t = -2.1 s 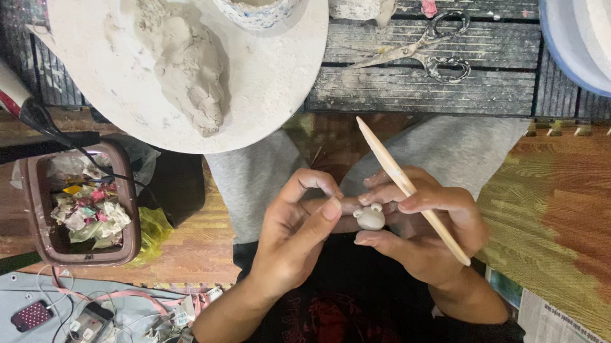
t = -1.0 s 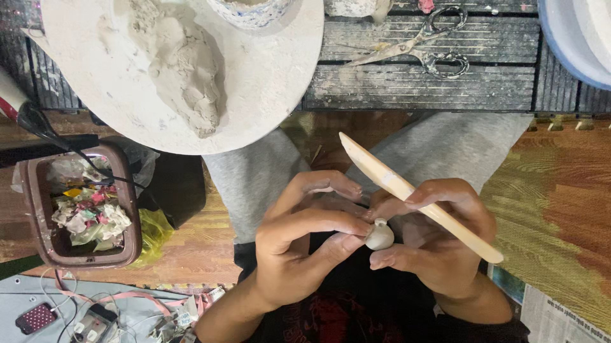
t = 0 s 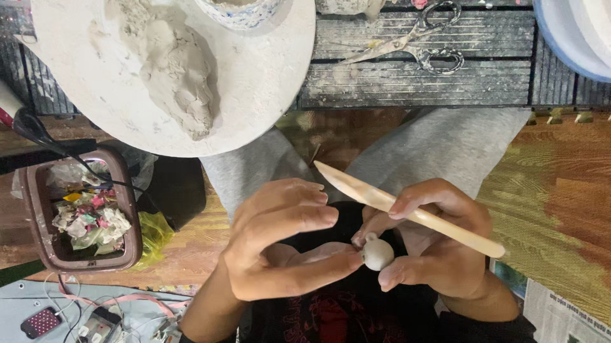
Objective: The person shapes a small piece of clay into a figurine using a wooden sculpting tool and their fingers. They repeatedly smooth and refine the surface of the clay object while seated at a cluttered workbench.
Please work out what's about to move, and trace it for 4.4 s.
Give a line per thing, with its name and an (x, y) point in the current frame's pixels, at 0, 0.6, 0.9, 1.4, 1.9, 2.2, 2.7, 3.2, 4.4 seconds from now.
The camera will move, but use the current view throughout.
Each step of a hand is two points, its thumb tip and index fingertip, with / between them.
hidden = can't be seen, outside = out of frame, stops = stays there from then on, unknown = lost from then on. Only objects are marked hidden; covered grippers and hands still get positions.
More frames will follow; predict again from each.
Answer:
small gray clay figurine: (377, 253) (375, 263) (416, 231) (435, 234) (423, 256) (406, 261) (391, 285) (395, 299) (362, 264)
wooden sculpting knife: (409, 212) (401, 217) (397, 194) (412, 189) (421, 204) (432, 207) (491, 269) (518, 303) (517, 278)
left hand: (363, 266)/(354, 262) (365, 275)/(358, 287) (383, 294)/(364, 259) (431, 253)/(422, 266) (433, 262)/(420, 269) (407, 317)/(377, 284) (404, 331)/(390, 255) (404, 342)/(394, 269) (360, 293)/(356, 256)
right hand: (389, 279)/(395, 208) (386, 283)/(389, 214) (450, 225)/(405, 189) (444, 230)/(434, 186) (436, 266)/(435, 207) (423, 265)/(441, 222) (444, 303)/(480, 293) outside (513, 210)/(517, 229)

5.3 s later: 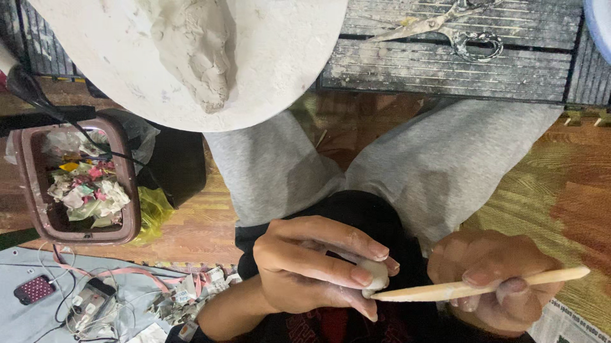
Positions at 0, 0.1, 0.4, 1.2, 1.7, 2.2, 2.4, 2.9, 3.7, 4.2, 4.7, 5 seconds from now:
wooden sculpting knife: (479, 287) (482, 284) (487, 292) (499, 318) (492, 323) (490, 322) (496, 323) (497, 319) (493, 313) stops
left hand: (365, 306)/(364, 279) (367, 308)/(364, 279) (368, 313)/(364, 282) (368, 315)/(365, 280) (382, 315)/(375, 274) (387, 313)/(378, 277) (390, 316)/(380, 278) (387, 311)/(381, 274) (376, 306)/(370, 271) (380, 309)/(373, 271) stops
right hand: (522, 287)/(469, 280) (531, 283)/(477, 277) (530, 295)/(482, 284) (516, 328)/(508, 307) (517, 340)/(508, 325) (519, 334)/(514, 320) (516, 338)/(516, 329) (513, 336)/(514, 325) (514, 322)/(516, 307) (519, 320)/(507, 304) (505, 326)/(507, 311) (507, 323)/(514, 305)

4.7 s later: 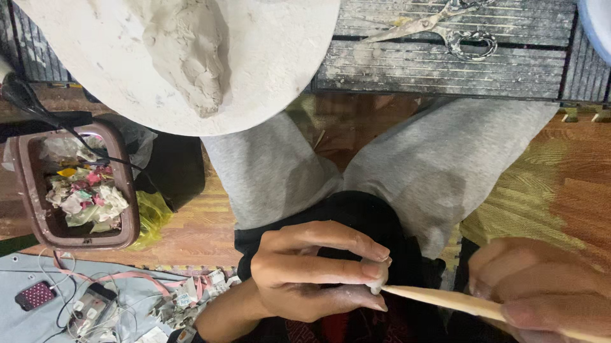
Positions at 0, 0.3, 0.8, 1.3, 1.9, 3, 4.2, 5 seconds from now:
small gray clay figurine: (377, 274) (378, 275) (374, 272) (372, 276) (365, 280) (374, 277) (382, 287) (379, 288)
wooden sculpting knife: (496, 312) (492, 312) (509, 303) (494, 297) (483, 300) (505, 295) (477, 250) (448, 240)
left hand: (379, 309)/(372, 273) (381, 306)/(374, 271) (375, 304)/(366, 275) (370, 306)/(362, 278) (385, 311)/(358, 269) (394, 300)/(365, 268) (378, 311)/(380, 294) (379, 308)/(374, 295)
right hand: (505, 325)/(506, 309) (507, 321)/(514, 303) (558, 324)/(539, 306) (532, 316)/(508, 291) (508, 321)/(490, 297) (539, 317)/(525, 294) (502, 235)/(474, 234) (474, 218)/(449, 227)

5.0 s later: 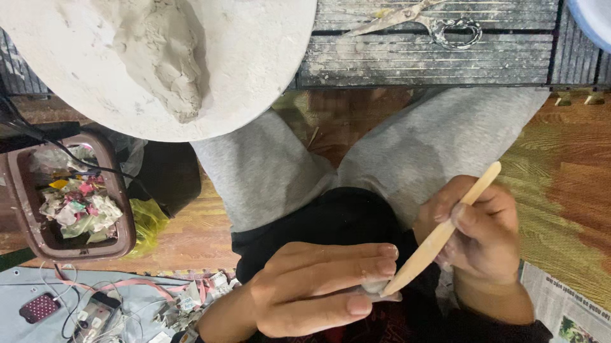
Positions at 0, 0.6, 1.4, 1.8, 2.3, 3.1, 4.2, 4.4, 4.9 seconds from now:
small gray clay figurine: (375, 285) (357, 231) (346, 148) (350, 158) (356, 190) (358, 203) (358, 198) (348, 195) (350, 199)
wooden sculpting knife: (445, 232) (462, 203) (465, 145) (470, 163) (493, 201) (495, 223) (515, 198) (515, 188) (508, 206)
left hand: (376, 304)/(369, 292) (370, 254)/(351, 220) (345, 164)/(344, 128) (345, 173)/(350, 137) (351, 206)/(354, 166) (358, 225)/(353, 179) (356, 217)/(349, 169) (349, 217)/(348, 164) (360, 221)/(348, 187)
right hand: (469, 208)/(445, 218) (488, 184)/(463, 198) (478, 148)/(465, 138) (474, 167)/(468, 153) (497, 211)/(498, 189) (495, 238)/(492, 210) (536, 205)/(528, 187) (546, 188)/(534, 173) (540, 233)/(518, 202)

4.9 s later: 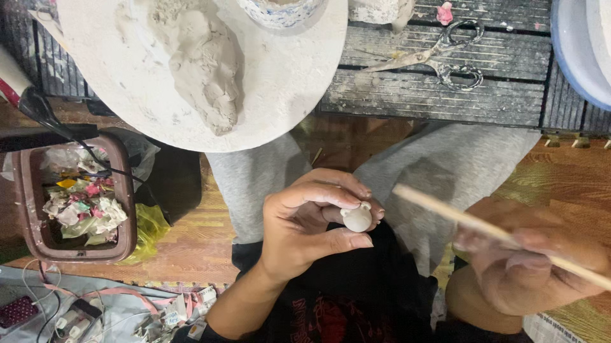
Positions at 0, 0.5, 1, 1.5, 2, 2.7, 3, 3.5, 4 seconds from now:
small gray clay figurine: (357, 218) (357, 203) (355, 196) (363, 210) (362, 209) (358, 230) (359, 243) (356, 221) (359, 164)
wooden sculpting knife: (504, 235) (460, 204) (420, 180) (412, 174) (406, 165) (428, 212) (414, 222) (398, 207) (393, 163)
left hand: (365, 240)/(356, 206) (357, 220)/(332, 160) (353, 216)/(304, 144) (359, 229)/(285, 138) (360, 228)/(314, 123) (349, 242)/(340, 133) (346, 250)/(343, 140) (346, 232)/(324, 146) (350, 165)/(338, 89)
right hand: (534, 263)/(513, 232) (472, 231)/(461, 214) (386, 220)/(413, 188) (378, 236)/(411, 183) (377, 231)/(405, 170) (352, 251)/(412, 237) (362, 266)/(399, 248) (356, 244)/(386, 231) (350, 181)/(381, 173)

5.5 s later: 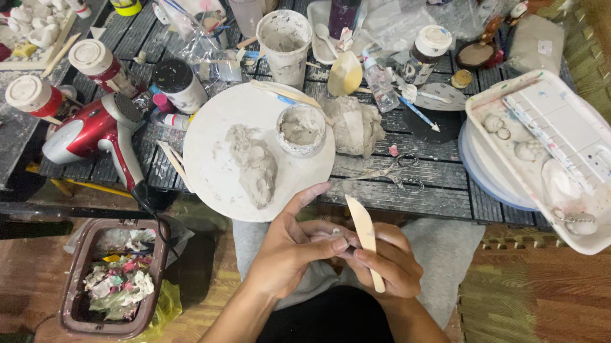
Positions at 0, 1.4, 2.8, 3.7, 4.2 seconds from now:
small gray clay figurine: (337, 238) (316, 230) (284, 236) (266, 229) (274, 221)
wooden sculpting knife: (367, 242) (361, 202) (311, 177) hidden hidden
left hand: (340, 243)/(328, 188) (320, 245)/(321, 220) (289, 250)/(282, 227) (271, 239)/(265, 222) (273, 241)/(271, 213)
right hand: (336, 252)/(358, 251) (390, 203)/(358, 195) (310, 215)/(305, 168) (274, 211)/(266, 164) (273, 207)/(266, 164)

